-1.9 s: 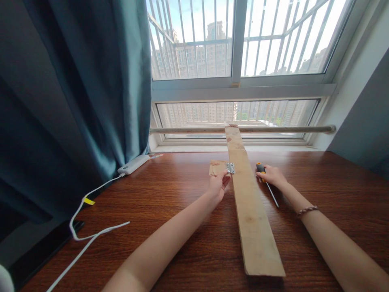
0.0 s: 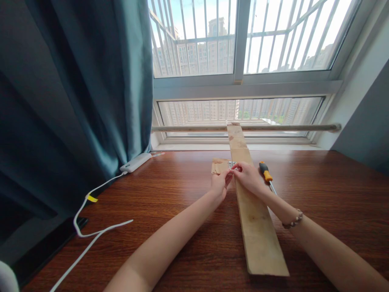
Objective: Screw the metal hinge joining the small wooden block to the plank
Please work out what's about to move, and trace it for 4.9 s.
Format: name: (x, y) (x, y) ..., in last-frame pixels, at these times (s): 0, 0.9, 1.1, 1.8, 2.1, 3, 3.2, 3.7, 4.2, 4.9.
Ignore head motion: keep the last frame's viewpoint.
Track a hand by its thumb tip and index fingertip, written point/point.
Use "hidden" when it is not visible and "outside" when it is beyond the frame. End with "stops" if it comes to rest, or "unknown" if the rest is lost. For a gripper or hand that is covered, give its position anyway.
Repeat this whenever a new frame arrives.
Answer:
right hand: (232, 169)/(232, 171) (234, 170)/(232, 170) (234, 170)/(232, 170) (241, 157)/(243, 157) (232, 162)/(232, 162) (233, 160)/(232, 161) (232, 160)/(231, 160) (242, 149)/(244, 153) (257, 148)/(261, 152) (262, 177)/(268, 177)

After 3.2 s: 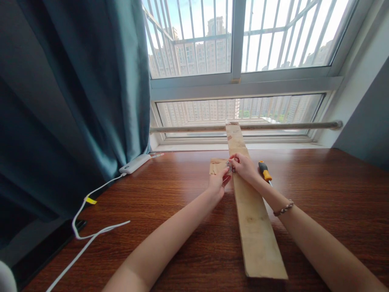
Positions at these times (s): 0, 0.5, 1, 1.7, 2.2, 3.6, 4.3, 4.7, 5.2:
black and yellow screwdriver: (266, 174) (266, 174) (266, 174) (267, 174) (282, 153) (271, 150) stops
right hand: (230, 160)/(230, 160) (240, 149)/(242, 153) (256, 148)/(259, 152) (262, 176)/(268, 176) (280, 152)/(278, 157) (261, 150)/(266, 149) (260, 155)/(259, 153) (261, 151)/(263, 151) (260, 150)/(265, 153)

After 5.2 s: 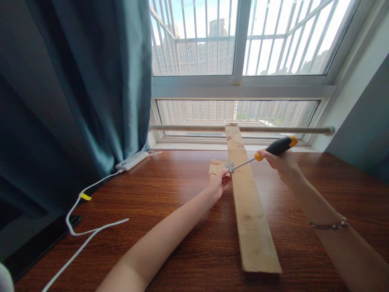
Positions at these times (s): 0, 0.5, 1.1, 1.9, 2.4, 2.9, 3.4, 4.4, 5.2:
black and yellow screwdriver: (269, 151) (268, 152) (267, 151) (267, 151) (266, 151) (266, 151) (267, 151) (259, 152) (266, 149)
right hand: (259, 151)/(264, 154) (256, 156)/(256, 152) (256, 153)/(262, 157) (261, 152)/(258, 150) (260, 152)/(259, 151) (259, 151)/(259, 152) (258, 150)/(259, 150) (253, 156)/(250, 150) (258, 149)/(257, 153)

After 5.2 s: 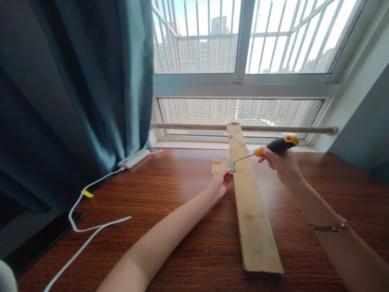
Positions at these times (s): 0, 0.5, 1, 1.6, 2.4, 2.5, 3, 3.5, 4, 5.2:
black and yellow screwdriver: (269, 148) (268, 149) (273, 150) (269, 151) (268, 152) (268, 152) (280, 150) (266, 179) (266, 182) (267, 179)
right hand: (261, 149)/(260, 152) (260, 155)/(258, 150) (263, 147)/(266, 156) (258, 151)/(263, 160) (257, 152)/(260, 157) (256, 152)/(261, 159) (274, 143)/(277, 153) (257, 174)/(266, 178) (255, 177)/(266, 183) (234, 169)/(237, 170)

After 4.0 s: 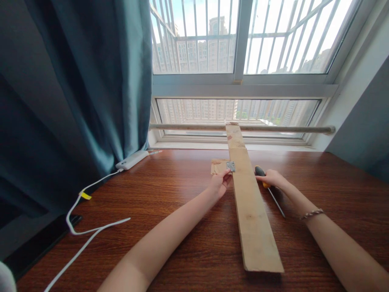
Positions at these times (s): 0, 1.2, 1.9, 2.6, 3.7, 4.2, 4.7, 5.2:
right hand: (254, 177)/(266, 183) (234, 169)/(236, 170) stops

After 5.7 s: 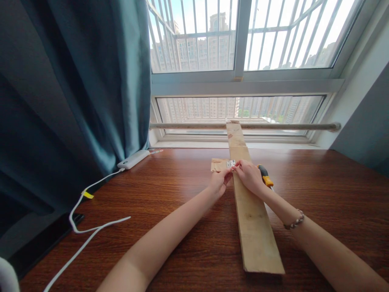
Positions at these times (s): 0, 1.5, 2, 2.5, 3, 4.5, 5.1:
right hand: (236, 166)/(236, 168) (237, 169)/(235, 170) (234, 168)/(234, 168) (234, 167)/(233, 167) (244, 155)/(245, 161) (236, 160)/(234, 161) (235, 159)/(234, 159)

